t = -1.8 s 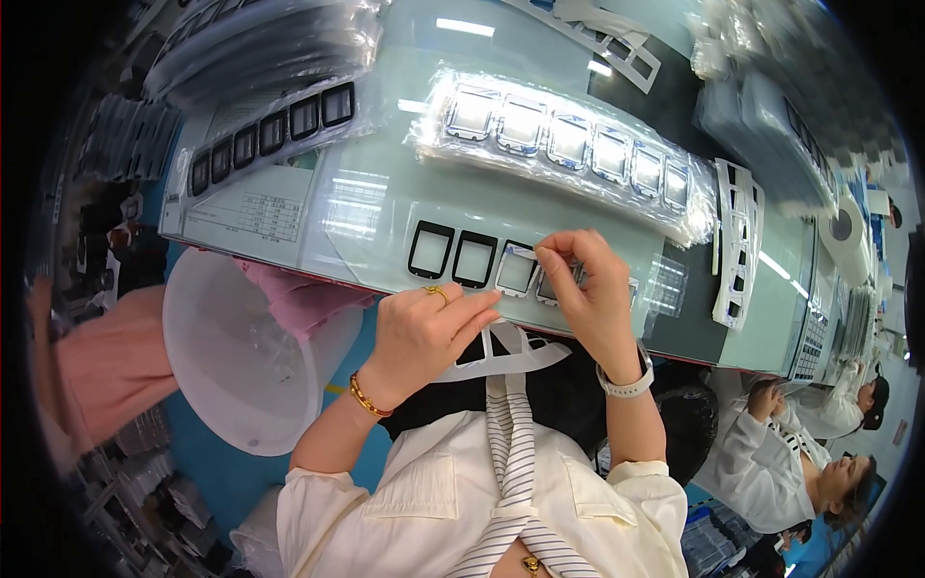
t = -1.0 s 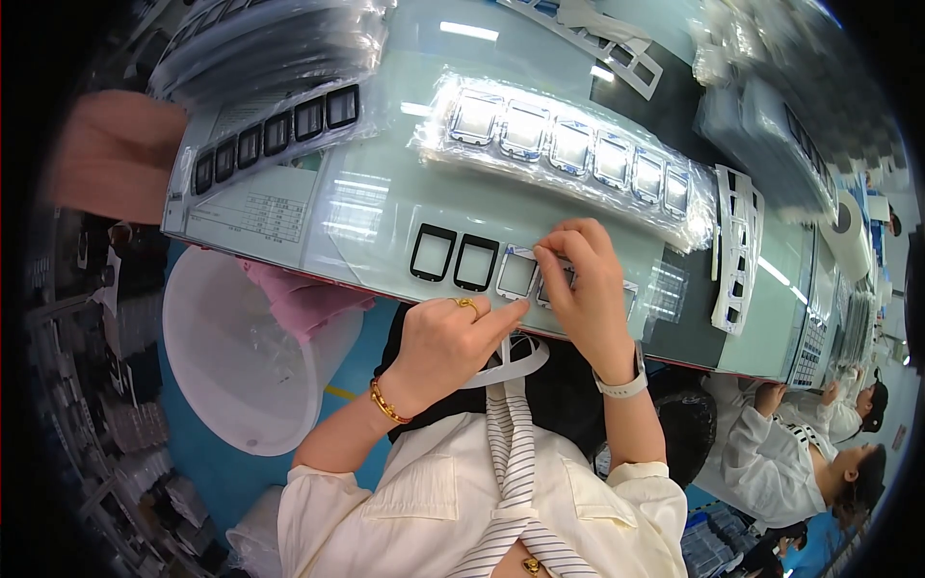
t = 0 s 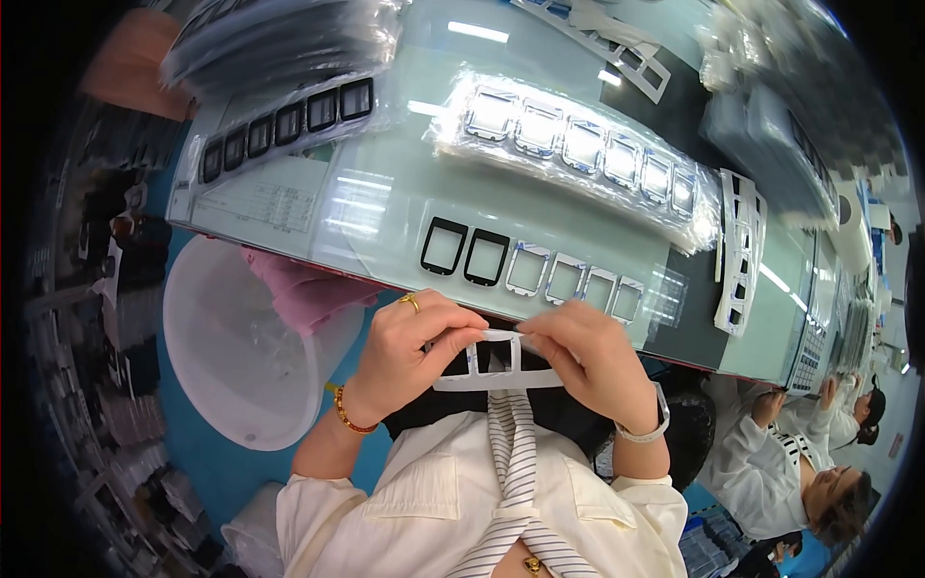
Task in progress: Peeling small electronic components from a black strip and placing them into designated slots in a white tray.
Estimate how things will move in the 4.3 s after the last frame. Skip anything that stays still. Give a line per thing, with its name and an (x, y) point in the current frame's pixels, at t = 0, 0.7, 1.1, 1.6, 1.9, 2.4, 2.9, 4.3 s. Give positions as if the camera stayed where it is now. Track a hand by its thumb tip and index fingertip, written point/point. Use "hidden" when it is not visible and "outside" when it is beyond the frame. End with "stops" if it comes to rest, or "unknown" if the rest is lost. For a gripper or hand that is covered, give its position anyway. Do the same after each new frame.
white die-cut backing strip: (491, 361) (475, 353) (466, 347) (466, 345) (463, 344) (463, 353) (464, 356) (462, 362)
white adhesive frame: (496, 355) (502, 264) (488, 259) stops
left hand: (475, 333)/(475, 323) (461, 320)/(465, 310) (463, 308)/(468, 291) (464, 305)/(469, 282) (463, 303)/(469, 280) (471, 313)/(485, 291) (479, 312)/(491, 292) (455, 340)/(445, 334)
right hand: (537, 341)/(531, 331) (533, 251)/(535, 250) (519, 245)/(523, 241) (520, 244)/(523, 240) (520, 243)/(523, 239) (519, 245)/(523, 241) (521, 243)/(523, 237) (494, 331)/(483, 321)

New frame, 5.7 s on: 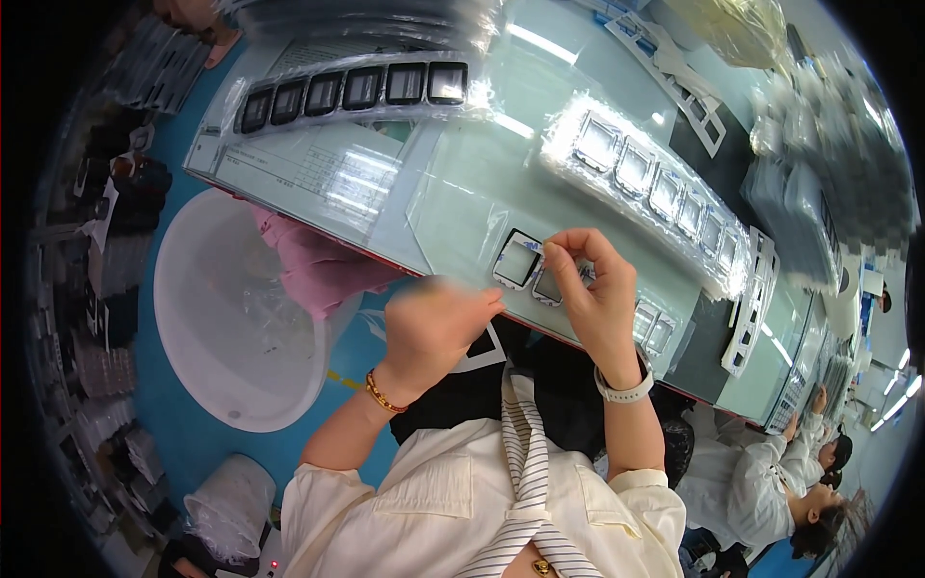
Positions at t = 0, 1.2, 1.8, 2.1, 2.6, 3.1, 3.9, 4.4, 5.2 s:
white die-cut backing strip: (455, 347) (441, 352) (443, 351) (447, 351) (623, 422) hidden hidden hidden hidden
transparent cover film: hidden hidden hidden hidden hidden (285, 162) (694, 340) (651, 320) (613, 300)
left hand: (491, 305)/(494, 291) (502, 309)/(516, 294) (508, 308)/(516, 294) (506, 309)/(516, 294) (440, 291)/(436, 276) (242, 163)/(236, 164) (469, 246)/(480, 223) (468, 258)/(477, 235) (514, 280)/(521, 216)
right hand: (550, 247)/(552, 247) (548, 245)/(555, 242) (546, 243)/(550, 239) (565, 247)/(578, 224) (610, 431)/(625, 425) (626, 463)/(645, 432) (743, 316)/(757, 307) (745, 341)/(746, 335) (599, 338)/(647, 287)

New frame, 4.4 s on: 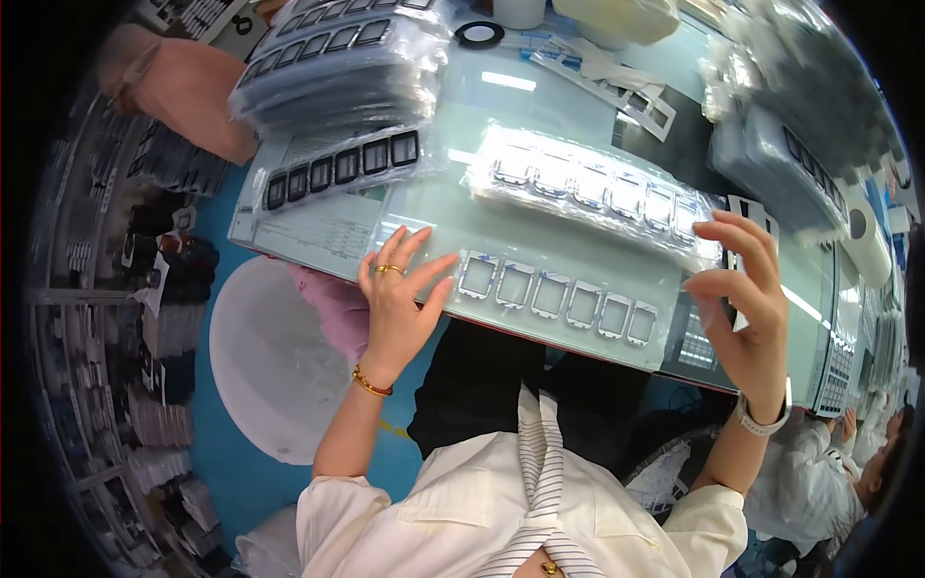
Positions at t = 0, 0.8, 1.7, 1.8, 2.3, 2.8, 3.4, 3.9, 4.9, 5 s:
clear sheet with six screen frames: (567, 301) (567, 301) (613, 210) (616, 194) (608, 188) stops
white adhesive frame: (549, 296) (549, 296) (592, 205) (595, 188) stops
white adhesive frame: (478, 276) hidden (506, 181) (512, 165) stops
transparent cover film: (564, 289) (566, 293) (618, 209) (621, 194) (611, 187) stops
clear sheet with six black frames: (334, 169) (334, 169) (334, 169) (334, 169) (334, 169) (332, 170) (328, 175) (534, 294) (566, 295) (566, 295)
transparent protective film: hidden hidden hidden hidden hidden (332, 170) (328, 175) (526, 293) (556, 298) (557, 298)
left hand: (448, 282)/(453, 263) (491, 296)/(486, 241) (472, 206)/(450, 146) (483, 168)/(459, 118) (486, 156)/(489, 122) (425, 168)/(419, 136) (397, 181)/(386, 134) (598, 314)/(614, 294) (631, 352)/(640, 347) (632, 353)/(641, 348)
right hand: (706, 298)/(701, 289) (585, 338)/(622, 280) (722, 259)/(726, 261) (719, 230)/(720, 232) (703, 217)/(701, 219) (723, 275)/(727, 269) (667, 313)/(666, 311) (646, 327)/(649, 322) (643, 357)/(652, 357) (643, 357)/(651, 358)

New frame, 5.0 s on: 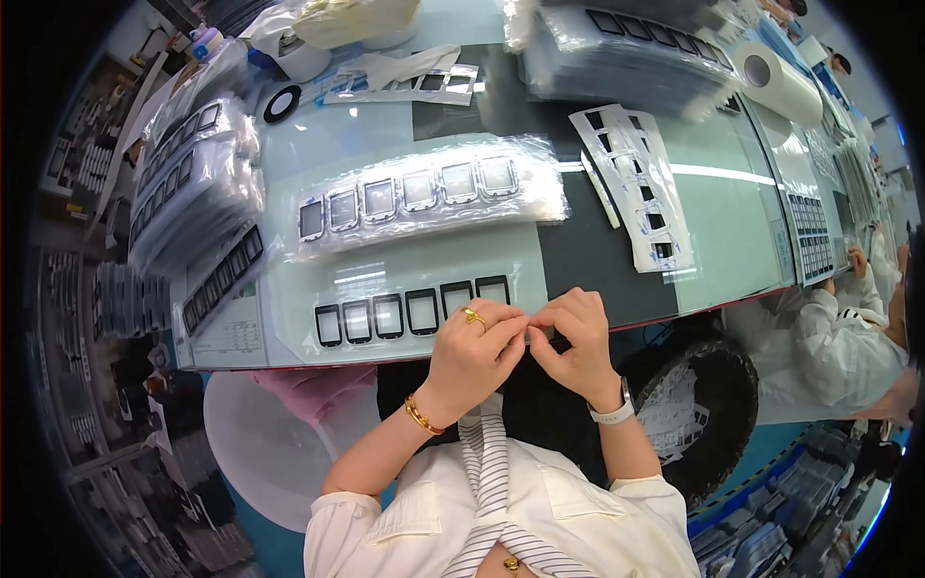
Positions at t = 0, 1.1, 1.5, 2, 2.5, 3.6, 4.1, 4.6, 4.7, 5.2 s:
transparent protective film: (412, 314) (380, 306) (286, 325) (263, 331) (241, 337) hidden hidden hidden hidden hidden
white strip of adhesive frames: hidden hidden (631, 187) (631, 187) (629, 183) (481, 272) (422, 251) (384, 311) (384, 332) (456, 412)
white die-cut strip: (636, 185) (636, 185) (636, 185) (636, 185) (632, 183) (482, 269) (601, 158) (642, 186) stops
left hand: (517, 331)/(521, 323) (438, 294)/(445, 298) (213, 349)/(215, 328) (181, 360)/(193, 347) (143, 366)/(153, 340) (523, 318)/(528, 275) (485, 320)/(490, 285) (450, 362)/(442, 351) (455, 379)/(446, 371) (451, 415)/(434, 379)
right hand: (534, 329)/(540, 327) (542, 284)/(554, 286) (547, 273)/(560, 276) (561, 277)/(571, 275) (647, 234)/(663, 223) (558, 324)/(549, 318) (678, 255)/(652, 250) (619, 267)/(620, 244) (575, 320)/(549, 292) (489, 402)/(482, 395)

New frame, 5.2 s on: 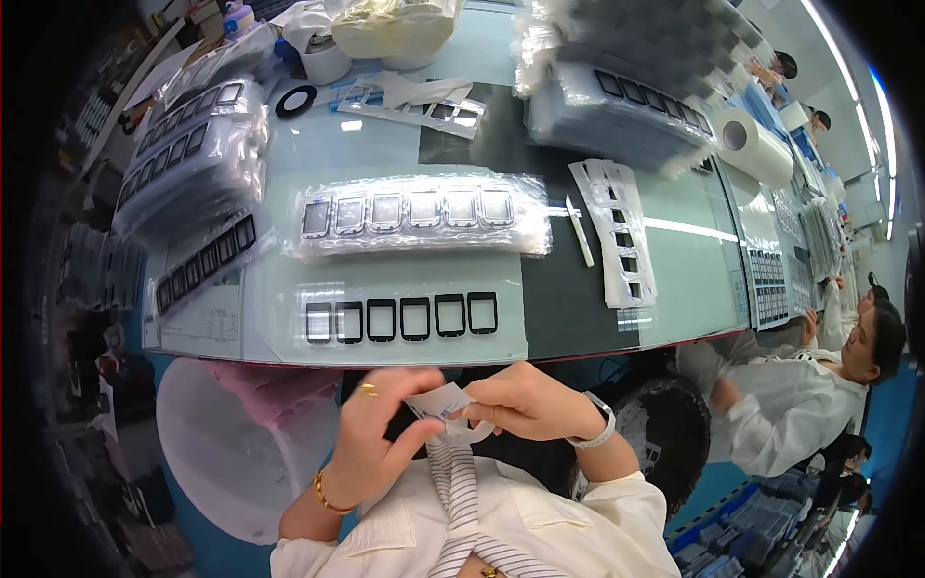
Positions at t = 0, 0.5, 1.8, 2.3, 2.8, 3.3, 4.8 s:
white strip of adhesive frames: (448, 410) (447, 403) (426, 406) (433, 395) stops
white adhesive frame: hidden (468, 390) (468, 417) (487, 313) stops
left hand: (435, 419)/(422, 383) (431, 392)/(437, 343) (432, 365)/(436, 359) (468, 366)/(477, 343) (466, 366)/(475, 343) (465, 363)/(475, 336) (463, 361)/(477, 335)
right hand: (470, 409)/(462, 403) (616, 259)/(640, 240) (492, 412)/(493, 409) (506, 296)/(508, 294) stops

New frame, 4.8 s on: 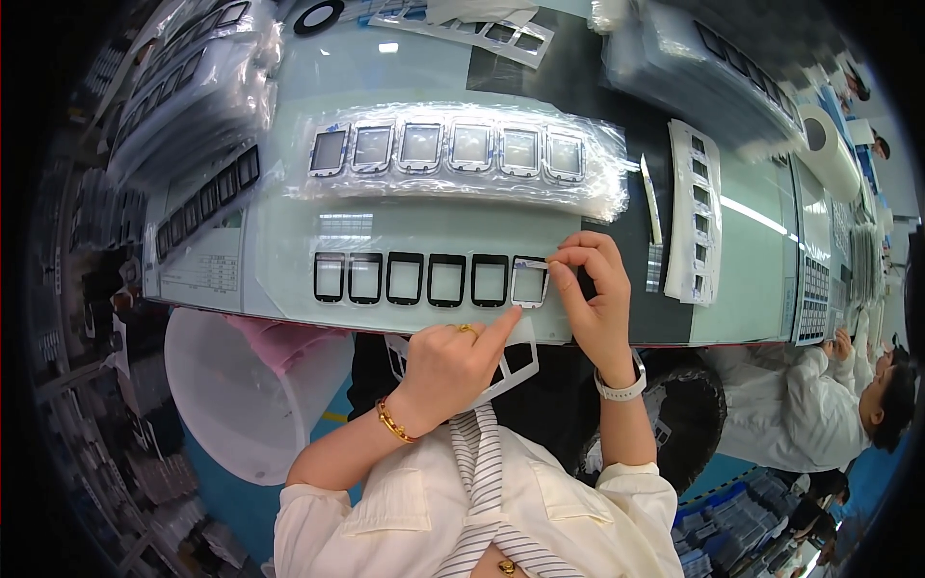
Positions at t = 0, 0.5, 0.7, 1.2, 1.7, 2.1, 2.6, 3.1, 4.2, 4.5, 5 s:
white strip of adhesive frames: (465, 376) (466, 374) (466, 374) (478, 385) (464, 397) (437, 381) (446, 373) (444, 374) (450, 374) (457, 375) (458, 374)
white adhesive frame: hidden hidden hidden hidden (491, 383) (472, 364) (492, 285) stops
left hand: (496, 334)/(518, 308) (492, 336)/(514, 309) (495, 336)/(515, 310) (513, 354)/(517, 313) (476, 362)/(471, 351) (458, 336)/(449, 336) (475, 342)/(477, 319) (474, 341)/(476, 316) (484, 337)/(495, 315) (489, 332)/(502, 311) (492, 331)/(501, 312)
right hand: (557, 267)/(559, 262) (553, 263)/(551, 254) (567, 271)/(557, 251) (551, 343)/(537, 329) (527, 354)/(518, 344) (508, 371)/(508, 366) (516, 262)/(518, 259) (516, 263)/(518, 260) (516, 263)/(517, 259) (519, 261)/(520, 254) (520, 265)/(513, 252)

